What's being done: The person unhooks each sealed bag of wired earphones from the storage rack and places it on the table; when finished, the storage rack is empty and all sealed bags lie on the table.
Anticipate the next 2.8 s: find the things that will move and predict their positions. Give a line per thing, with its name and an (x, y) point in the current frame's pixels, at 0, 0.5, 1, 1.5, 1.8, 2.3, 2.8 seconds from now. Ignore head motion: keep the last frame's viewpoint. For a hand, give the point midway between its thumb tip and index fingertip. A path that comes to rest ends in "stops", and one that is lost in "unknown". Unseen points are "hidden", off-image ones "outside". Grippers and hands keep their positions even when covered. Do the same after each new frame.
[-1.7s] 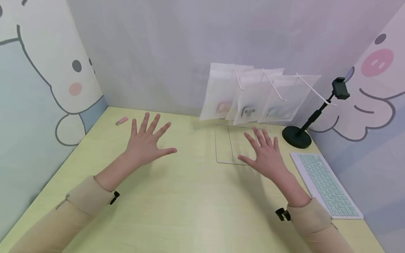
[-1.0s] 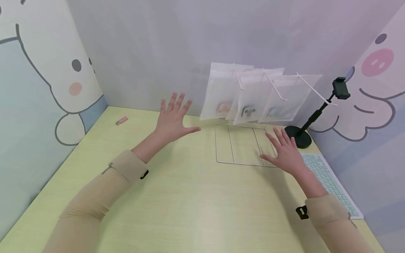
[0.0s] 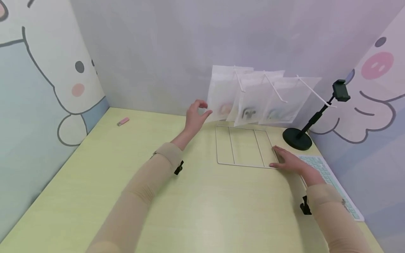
white sealed bag with pink earphones: (223, 96) (222, 97) (221, 95) (216, 94) (215, 96) (214, 96) (212, 98)
left hand: (210, 107) (208, 106) (205, 104) (198, 96) (196, 91) (199, 96) (193, 97)

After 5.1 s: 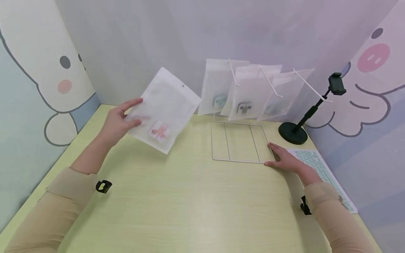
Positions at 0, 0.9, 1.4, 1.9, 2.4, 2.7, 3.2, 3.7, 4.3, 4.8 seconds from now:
white sealed bag with pink earphones: (163, 111) (154, 129) (156, 132) stops
left hand: (140, 110) (135, 124) (138, 131) (141, 136) (143, 127) (156, 120) (185, 111) (202, 94) stops

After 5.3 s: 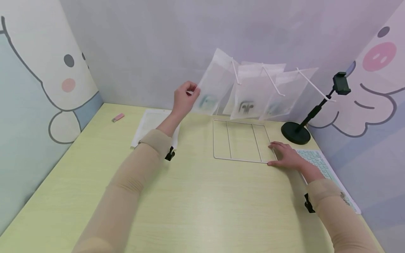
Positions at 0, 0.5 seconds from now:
left hand: (198, 87) (192, 81)

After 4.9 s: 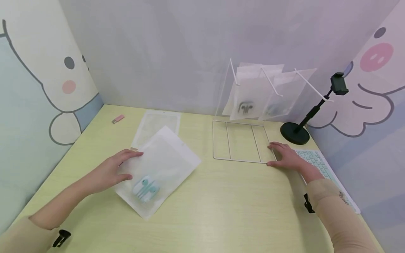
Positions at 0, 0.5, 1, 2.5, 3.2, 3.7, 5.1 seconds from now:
white sealed bag with teal earphones: (157, 171) (143, 182) (140, 186) (151, 192) stops
left hand: (135, 168) (126, 176) (123, 185) (158, 130) (209, 105) (226, 103) (237, 106)

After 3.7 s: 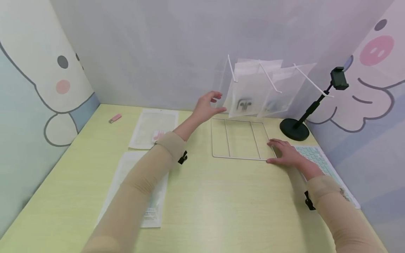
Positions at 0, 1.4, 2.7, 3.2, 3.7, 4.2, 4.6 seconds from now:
white sealed bag with black earphones: (250, 89) (250, 89) (245, 87) (240, 88) (241, 89) stops
left hand: (224, 101) (235, 104) (226, 99) (222, 96) (223, 98) stops

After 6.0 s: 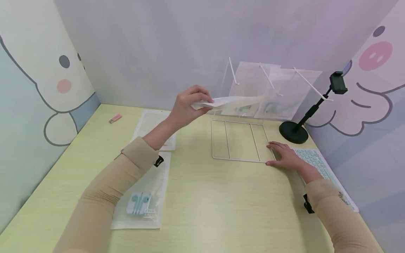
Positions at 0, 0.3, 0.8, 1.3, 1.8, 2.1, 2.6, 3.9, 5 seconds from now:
white sealed bag with black earphones: (234, 103) (233, 103) (232, 103) (231, 104) (222, 111) (215, 119) (204, 132) (196, 182) (195, 197)
left hand: (212, 104) (211, 104) (211, 105) (209, 106) (198, 113) (188, 119) (175, 136) (180, 176) (187, 192)

